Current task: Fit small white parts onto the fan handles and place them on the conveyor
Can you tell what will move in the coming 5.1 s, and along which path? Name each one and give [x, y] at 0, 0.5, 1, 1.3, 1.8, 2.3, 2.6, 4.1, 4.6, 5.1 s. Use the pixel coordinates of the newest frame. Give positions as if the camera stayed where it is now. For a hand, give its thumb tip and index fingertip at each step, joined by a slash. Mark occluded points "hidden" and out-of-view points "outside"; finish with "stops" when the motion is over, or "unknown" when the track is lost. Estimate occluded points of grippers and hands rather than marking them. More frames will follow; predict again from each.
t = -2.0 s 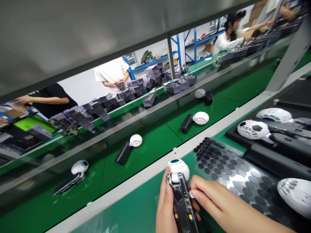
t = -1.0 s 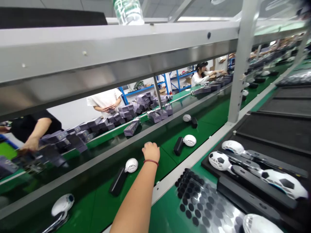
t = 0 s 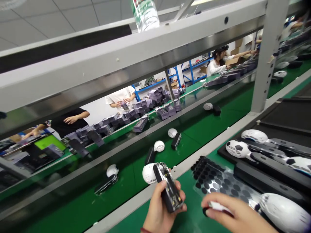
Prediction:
white-headed handheld fan with black handle: [164, 185] [188, 218] [186, 222] [185, 220] [180, 219] [178, 214] [178, 214] [183, 134] stops
white-headed handheld fan with black handle: [155, 151] [155, 151] [155, 151] [155, 151] [155, 151] [155, 151] [155, 151] [155, 151] [165, 159] [144, 208]
white USB charging cable: hidden [197, 211] [195, 220] [196, 225] outside [188, 212] [188, 213] hidden hidden [175, 230]
left hand: [166, 179]/[176, 182] [174, 204]/outside [175, 206]/outside [176, 204]/[196, 228] [169, 201]/[184, 203] [171, 207]/[185, 213] [171, 207]/[192, 230] [196, 130]/[191, 128] [161, 156]/[175, 159] [139, 199]/[157, 204]

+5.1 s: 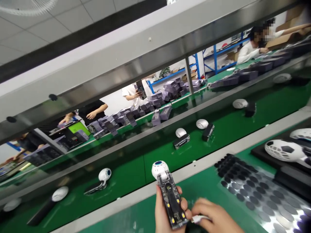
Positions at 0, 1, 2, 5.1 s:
white-headed handheld fan with black handle: [169, 193] [199, 204] [194, 204] [199, 130]
white USB charging cable: [197, 219] [205, 206] [218, 227] hidden
left hand: [161, 184]/[181, 192] [189, 194]/[217, 215] [185, 195]/[195, 194] unknown
right hand: [204, 212]/[195, 219] [212, 207]/[201, 210] [212, 216]/[196, 202] unknown

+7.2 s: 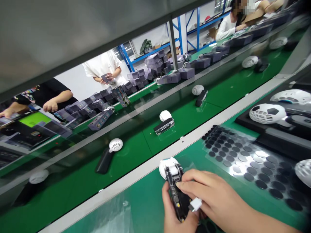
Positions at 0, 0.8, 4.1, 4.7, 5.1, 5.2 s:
white-headed handheld fan with black handle: [175, 188] [180, 216] [180, 107] stops
white-headed handheld fan with black handle: [165, 122] [165, 122] [167, 179] stops
white USB charging cable: [195, 205] [201, 189] hidden [184, 181] [182, 191] [182, 195]
left hand: [197, 203]/[170, 183] [169, 195]/[178, 181] [178, 187]/[161, 178] [181, 192]/[163, 177] stops
right hand: [196, 189]/[178, 190] [193, 191]/[202, 204] unknown

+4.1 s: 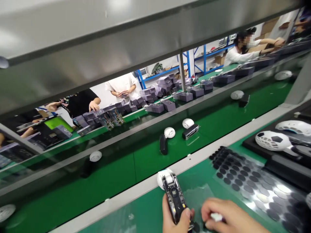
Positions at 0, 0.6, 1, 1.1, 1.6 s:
white-headed handheld fan with black handle: [174, 195] [174, 195] [173, 195] [172, 195] [175, 203]
white USB charging cable: hidden [192, 196] [189, 206] [190, 210] [201, 219]
left hand: [186, 204]/[168, 195] [188, 209]/[170, 193] [187, 210]/[171, 194] [186, 210]/[171, 194] [172, 200]/[170, 192]

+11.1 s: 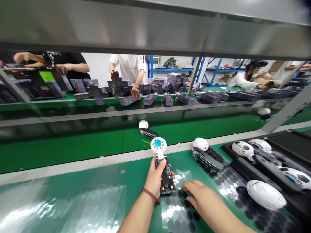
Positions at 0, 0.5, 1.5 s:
right hand: [194, 198]/[183, 194] [183, 177]/[184, 177] [170, 165]/[176, 172]

